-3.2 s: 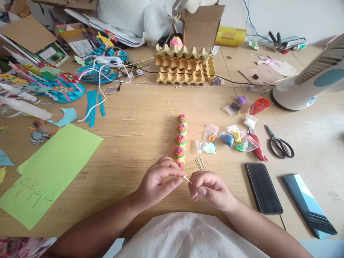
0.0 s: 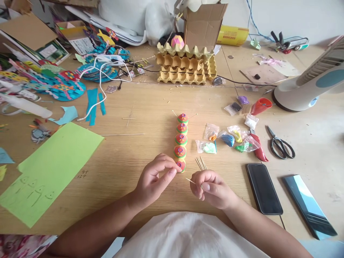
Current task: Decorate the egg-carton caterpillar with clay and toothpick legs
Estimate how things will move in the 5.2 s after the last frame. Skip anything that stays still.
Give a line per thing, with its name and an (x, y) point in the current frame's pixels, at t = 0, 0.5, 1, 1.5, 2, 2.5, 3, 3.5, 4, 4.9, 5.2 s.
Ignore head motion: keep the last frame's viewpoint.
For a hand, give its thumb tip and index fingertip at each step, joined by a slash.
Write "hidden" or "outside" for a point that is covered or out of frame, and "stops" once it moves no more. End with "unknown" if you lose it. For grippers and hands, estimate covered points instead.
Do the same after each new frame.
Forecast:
left hand: (175, 169)/(179, 173) (173, 167)/(179, 177) (179, 176)/(181, 183) (185, 183)/(185, 183) (185, 183)/(184, 184) (185, 183)/(188, 184) (186, 188)/(189, 186) (186, 188)/(187, 187) (183, 181)/(184, 181) (182, 176)/(182, 183) (179, 173)/(186, 175)
right hand: (202, 186)/(200, 194) (201, 184)/(200, 192) (202, 186)/(200, 193) (203, 188)/(200, 195) (204, 189)/(201, 197) (202, 191)/(200, 198) (202, 194)/(200, 201) (199, 196)/(198, 203) (193, 199)/(192, 204) (198, 192)/(197, 198) (201, 191)/(199, 197)

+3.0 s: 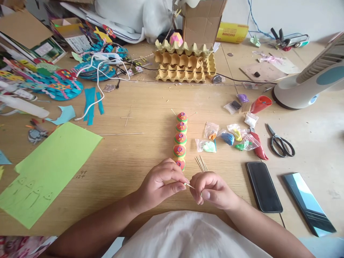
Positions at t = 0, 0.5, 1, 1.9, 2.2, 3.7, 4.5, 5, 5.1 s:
toothpick with pale clay tip: (190, 186) (189, 186) (187, 182) (187, 183) (189, 180) (165, 139) (171, 123) stops
left hand: (186, 187)/(189, 186) (186, 188)/(187, 187) (183, 180)/(184, 180) (181, 176)/(182, 182) (178, 172)/(186, 174) (160, 137)/(158, 139) (170, 121)/(167, 123) stops
right hand: (202, 194)/(200, 201) (199, 196)/(198, 202) (193, 198)/(192, 204) (198, 192)/(197, 198) (201, 191)/(199, 197) (216, 146)/(220, 155) (187, 131)/(192, 132) stops

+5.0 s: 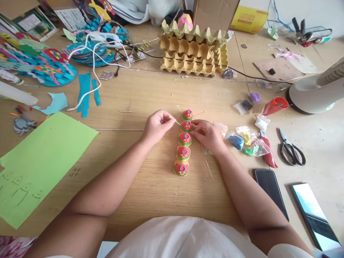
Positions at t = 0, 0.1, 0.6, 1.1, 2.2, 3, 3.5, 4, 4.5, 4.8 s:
left hand: (175, 120)/(171, 120) (176, 120)/(171, 119) (176, 120)/(172, 120) (176, 120)/(172, 119) (178, 121)/(175, 121) (179, 122)/(175, 122) (179, 122)/(176, 122) (179, 122)/(176, 122) stops

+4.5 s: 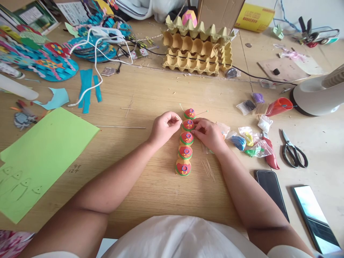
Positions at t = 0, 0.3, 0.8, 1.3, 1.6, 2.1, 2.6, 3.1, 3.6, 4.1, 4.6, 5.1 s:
left hand: (181, 122)/(179, 122) (181, 122)/(180, 123) (181, 122)/(179, 123) (181, 122)/(180, 123) (181, 122)/(180, 123) (182, 122)/(180, 124) (181, 123)/(181, 125) (182, 123)/(181, 123) (181, 122)/(180, 123) (181, 123)/(181, 121) (169, 119)/(167, 109) (181, 141)/(181, 138)
right hand: (192, 131)/(197, 133) (192, 131)/(197, 133) (192, 131)/(197, 133) (192, 131)/(197, 133) (192, 131)/(197, 133) (192, 131)/(197, 133) (192, 131)/(197, 133) (192, 131)/(197, 133) (192, 131)/(198, 133) (194, 127)/(200, 129) (199, 120)/(205, 126) (197, 160)/(200, 159)

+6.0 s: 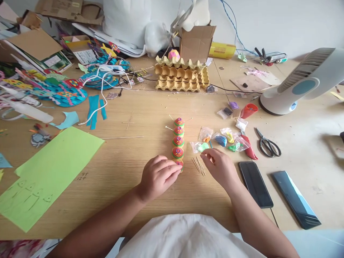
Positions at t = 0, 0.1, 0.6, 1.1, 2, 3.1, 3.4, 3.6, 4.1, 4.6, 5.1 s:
toothpick with pale clay tip: hidden hidden (202, 164) (203, 164) (184, 171) (182, 173) (182, 172) (184, 170) (183, 173) (183, 173) (199, 132)
left hand: (178, 169)/(182, 168) (177, 168)/(182, 168) (177, 168)/(182, 168) (178, 169)/(181, 170) (178, 169)/(179, 168) (179, 173)/(179, 174) (178, 172)/(180, 170) (177, 171)/(181, 165) (177, 170)/(179, 172) (176, 170)/(180, 168) (166, 138)/(166, 131)
right hand: (201, 156)/(200, 158) (202, 160)/(202, 160) (206, 164)/(205, 167) (207, 162)/(206, 163) (188, 172)/(190, 175) (186, 174)/(186, 178) (186, 174)/(186, 179) (188, 172)/(189, 177) (185, 174)/(187, 179) (187, 174)/(187, 176) (198, 131)/(201, 135)

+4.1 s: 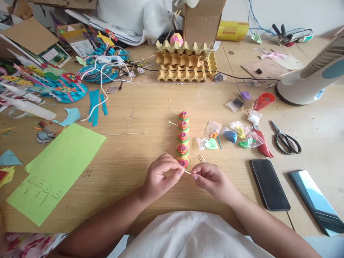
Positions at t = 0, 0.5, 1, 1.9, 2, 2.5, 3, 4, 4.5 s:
toothpick with pale clay tip: (188, 173) (188, 173) (206, 127) (195, 124) stops
left hand: (182, 170)/(185, 172) (181, 170)/(185, 168) (170, 134)/(169, 127) (177, 130)/(179, 123) stops
right hand: (191, 174)/(193, 179) (193, 174)/(193, 176) (206, 126)/(208, 131) (193, 124)/(194, 126) stops

